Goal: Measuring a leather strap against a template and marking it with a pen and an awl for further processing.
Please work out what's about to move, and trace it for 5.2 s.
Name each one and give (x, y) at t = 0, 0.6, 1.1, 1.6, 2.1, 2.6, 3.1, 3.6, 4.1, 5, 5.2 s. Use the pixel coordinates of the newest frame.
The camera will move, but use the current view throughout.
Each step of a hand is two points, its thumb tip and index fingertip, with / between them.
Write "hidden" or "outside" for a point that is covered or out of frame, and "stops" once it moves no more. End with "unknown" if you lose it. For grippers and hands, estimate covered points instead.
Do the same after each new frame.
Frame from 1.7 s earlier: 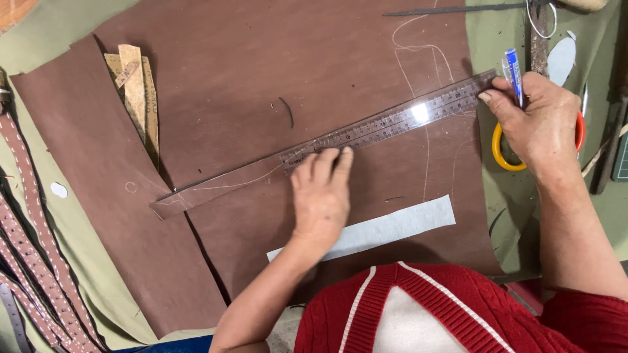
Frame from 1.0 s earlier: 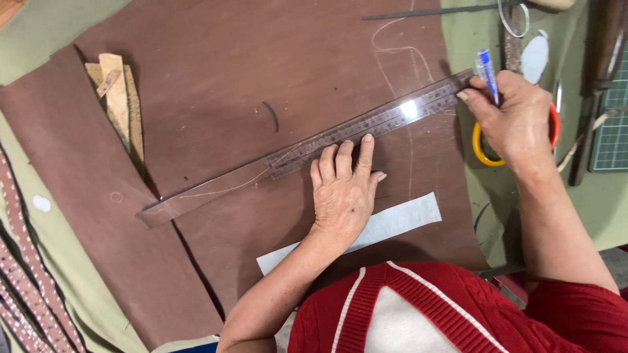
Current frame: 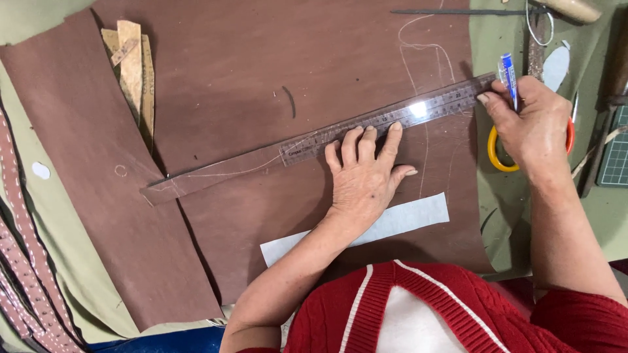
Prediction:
blue and clear pen: (510, 80) (385, 102) (308, 121) (311, 121) (338, 110) (375, 97) (418, 83) (457, 71) (498, 57) (613, 39) (478, 82)
left hand: (415, 170)/(395, 127) (408, 171)/(392, 142) (404, 163)/(390, 142) (407, 165)/(396, 140) (405, 166)/(385, 143) (409, 172)/(390, 138) (414, 170)/(394, 128) stops
right hand: (486, 96)/(496, 92) (361, 110)/(354, 107) (291, 130)/(290, 126) (292, 130)/(291, 128) (316, 117)/(318, 116) (354, 103)/(355, 103) (396, 90)/(397, 92) (433, 76)/(433, 80) (473, 58)/(475, 78) (584, 27)/(596, 81) (479, 98)/(493, 80)

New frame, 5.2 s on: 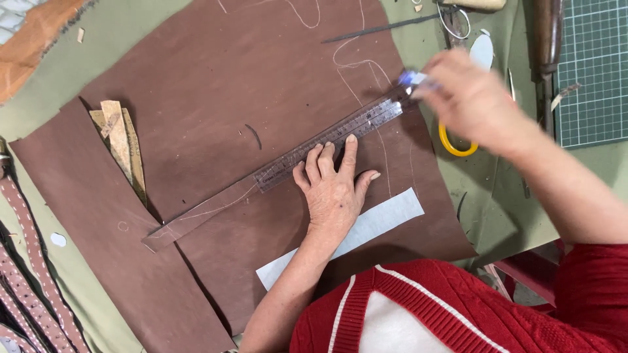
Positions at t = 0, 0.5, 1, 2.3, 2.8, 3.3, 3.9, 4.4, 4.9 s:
clear plastic ruler: (346, 131) (348, 129) (350, 132) (341, 166) (339, 167) (350, 164) (358, 163) (354, 164) (353, 170)
blue and clear pen: (412, 81) (389, 115) (393, 131) (413, 83) (427, 93) outside outside hidden hidden
long brown leather strap: (291, 164) (291, 164) (291, 164) (296, 167) (296, 167) (414, 92) (423, 92) (422, 95) (420, 100)
left hand: (377, 170)/(350, 140) (364, 177)/(353, 155) (317, 178)/(293, 155) (309, 188)/(302, 179) (307, 189)/(301, 180) (284, 190)/(266, 177) (278, 186)/(264, 177) (270, 187)/(253, 163) (285, 211)/(267, 191)
right hand: (417, 95)/(424, 78) (394, 123)/(385, 98) (391, 142)/(383, 108) (402, 111)/(412, 83) (415, 109)/(427, 103) (558, 23)/(560, 7) (567, 19)/(579, 2) unknown

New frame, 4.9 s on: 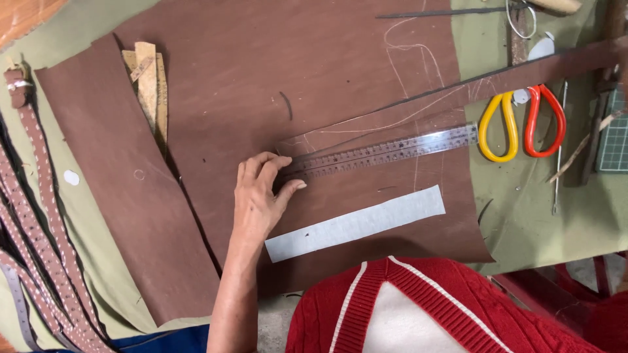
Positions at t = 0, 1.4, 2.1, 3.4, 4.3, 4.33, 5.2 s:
clear plastic ruler: (380, 153) (380, 161) (381, 159) (375, 134) (378, 130) stops
blue and clear pen: hidden (468, 132) (505, 102) (484, 84) (492, 92) (492, 92) (480, 92)
left hand: (303, 183)/(288, 160) (302, 192)/(282, 174) (293, 179)/(280, 181) (296, 171)/(289, 161) stops
right hand: (577, 77)/(592, 57) (469, 156)/(457, 122) (480, 125)/(478, 113) (467, 97)/(484, 89) (476, 115)/(482, 94) (475, 114)/(481, 94) (469, 114)/(475, 99)

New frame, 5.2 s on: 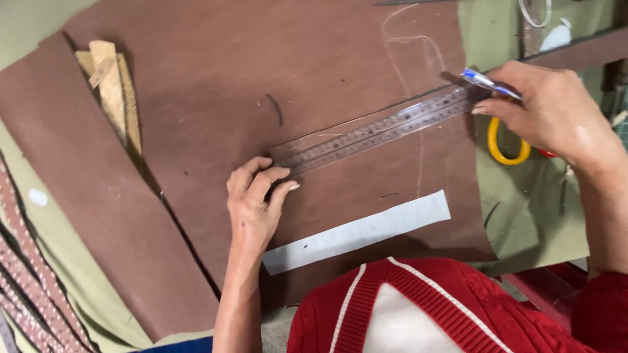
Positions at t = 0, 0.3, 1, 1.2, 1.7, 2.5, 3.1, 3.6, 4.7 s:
blue and clear pen: (492, 85) (494, 85) (493, 85) (492, 82) (492, 86) (486, 92) (479, 93) (479, 91) (494, 79)
left hand: (292, 180)/(284, 172) (284, 180)/(278, 170) (280, 171)/(279, 165) (281, 170)/(284, 164) (281, 170)/(286, 163) (283, 171)/(287, 163) (281, 172)/(288, 163) (323, 177)/(309, 154) (384, 176)/(359, 138)
right hand: (479, 110)/(486, 93) (479, 106)/(490, 85) (479, 109)/(492, 86) (481, 109)/(488, 85) (480, 113)/(481, 84) (476, 113)/(478, 80) (473, 112)/(474, 77) (471, 113)/(475, 78) (470, 93)/(468, 88)

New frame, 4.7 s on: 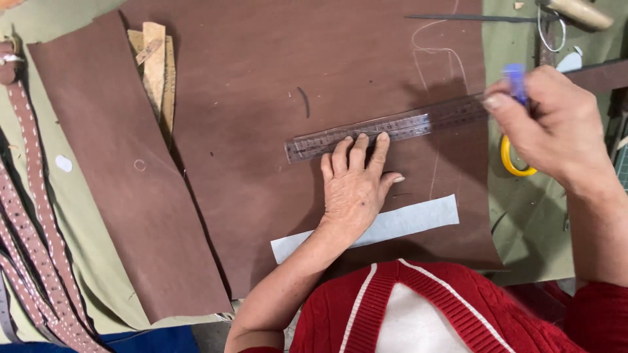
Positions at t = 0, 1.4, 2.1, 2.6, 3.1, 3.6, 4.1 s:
blue and clear pen: (516, 88) (314, 128) (390, 109) (450, 92) (501, 77) (575, 67) (492, 157)
left hand: (401, 176)/(382, 136) (397, 173)/(381, 149) (399, 181)/(384, 140) (402, 175)/(384, 138) (401, 174)/(383, 138) (400, 174)/(382, 136) (389, 163)/(384, 137)
right hand: (493, 100)/(491, 95) (299, 135)/(297, 130) (371, 116)/(369, 108) (431, 98)/(432, 101) (480, 82)/(487, 93) (546, 67)/(584, 91) (483, 168)/(498, 165)

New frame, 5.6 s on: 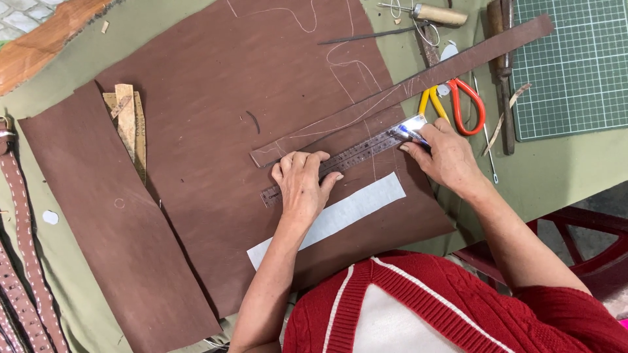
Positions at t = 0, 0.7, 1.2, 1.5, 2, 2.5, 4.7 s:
clear plastic ruler: (345, 160) (341, 170) (278, 131) (182, 150) (336, 144) (541, 180) (487, 109)
blue and clear pen: (418, 138) (417, 137) (418, 147) (416, 146) (393, 178) (563, 175) hidden
left hand: (337, 177)/(325, 158) (336, 183)/(325, 173) (260, 185)/(255, 176) (198, 199)/(180, 187) (372, 185)/(365, 181) (355, 194)/(354, 190) (360, 199)/(358, 190)
right hand: (407, 147)/(420, 144) (409, 148)/(420, 143) (406, 156)/(414, 150) (404, 154)/(412, 148) (380, 191)/(373, 180) (541, 186)/(539, 181) unknown

